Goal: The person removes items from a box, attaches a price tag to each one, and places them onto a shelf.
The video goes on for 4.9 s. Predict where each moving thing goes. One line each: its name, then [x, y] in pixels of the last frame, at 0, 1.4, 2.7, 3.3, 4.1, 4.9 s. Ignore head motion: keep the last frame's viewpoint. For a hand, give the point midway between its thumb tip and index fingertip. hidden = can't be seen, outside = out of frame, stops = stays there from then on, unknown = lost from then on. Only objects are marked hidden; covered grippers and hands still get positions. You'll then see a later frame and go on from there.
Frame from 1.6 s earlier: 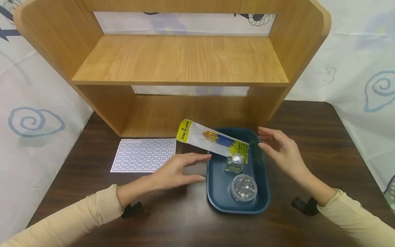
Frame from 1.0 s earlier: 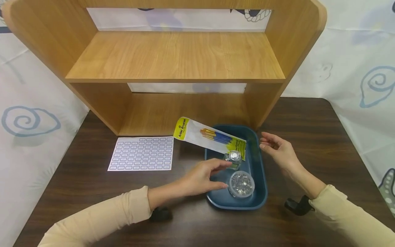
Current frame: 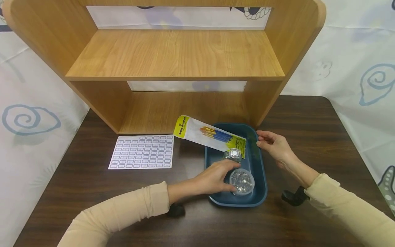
round clear plastic container of metal pins: [241, 183] [243, 183] [168, 169] [160, 176] stops
left hand: [233, 177] [236, 181] [162, 169] [155, 176] [154, 178] [114, 143]

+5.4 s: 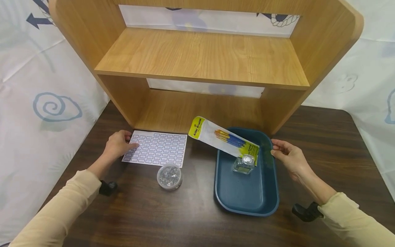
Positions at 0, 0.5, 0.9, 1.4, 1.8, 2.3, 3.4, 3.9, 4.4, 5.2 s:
white sheet of blue-bordered price labels: [156, 148] [155, 149] [156, 148] [155, 148] [155, 147] [153, 147] [146, 139] [152, 141] [152, 142] [154, 145]
left hand: [129, 141] [129, 141] [129, 142] [128, 140] [129, 141] [126, 141] [120, 134] [126, 133] [131, 124] [142, 129]
right hand: [266, 146] [266, 146] [266, 146] [271, 142] [244, 134] [183, 146] [176, 133] [180, 135] stops

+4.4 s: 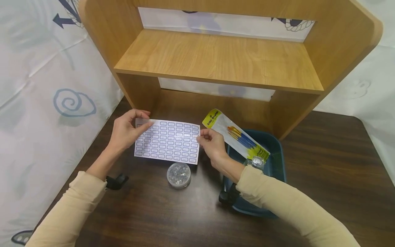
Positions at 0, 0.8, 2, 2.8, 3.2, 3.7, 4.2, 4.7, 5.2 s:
left hand: [144, 121] [154, 127] [156, 127] [154, 128] [155, 126] [155, 128] stops

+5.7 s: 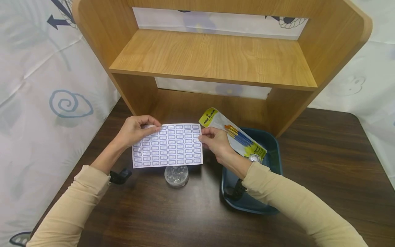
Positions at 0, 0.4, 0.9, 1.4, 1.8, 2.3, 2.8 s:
white sheet of blue-bordered price labels: [168, 145] [168, 145] [166, 146] [166, 144] [173, 137] [172, 142] [165, 145]
small price tag sticker: [165, 128] [165, 127] [160, 127] [156, 121] [146, 114] [164, 145] [179, 155]
left hand: [155, 129] [155, 129] [152, 130] [149, 123] [140, 116] [160, 145] [174, 154]
right hand: [193, 135] [194, 135] [193, 134] [192, 133] [193, 129] [189, 131] [189, 143]

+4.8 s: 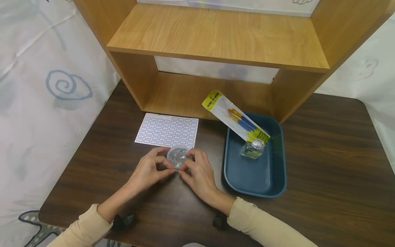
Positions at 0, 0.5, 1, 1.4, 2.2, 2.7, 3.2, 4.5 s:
left hand: [167, 171] [167, 171] [167, 171] [167, 170] [168, 170] [168, 170] [168, 170] [166, 163]
right hand: [176, 171] [175, 171] [176, 171] [176, 170] [178, 170] [177, 170] [179, 168] [178, 156]

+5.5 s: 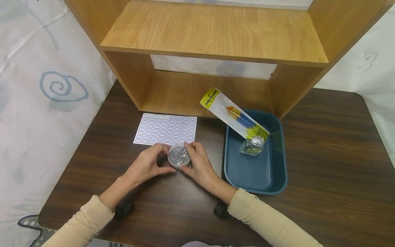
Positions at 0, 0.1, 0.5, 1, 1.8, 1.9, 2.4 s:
left hand: [166, 163] [166, 163] [167, 162] [167, 161] [135, 117] [125, 105] [110, 71]

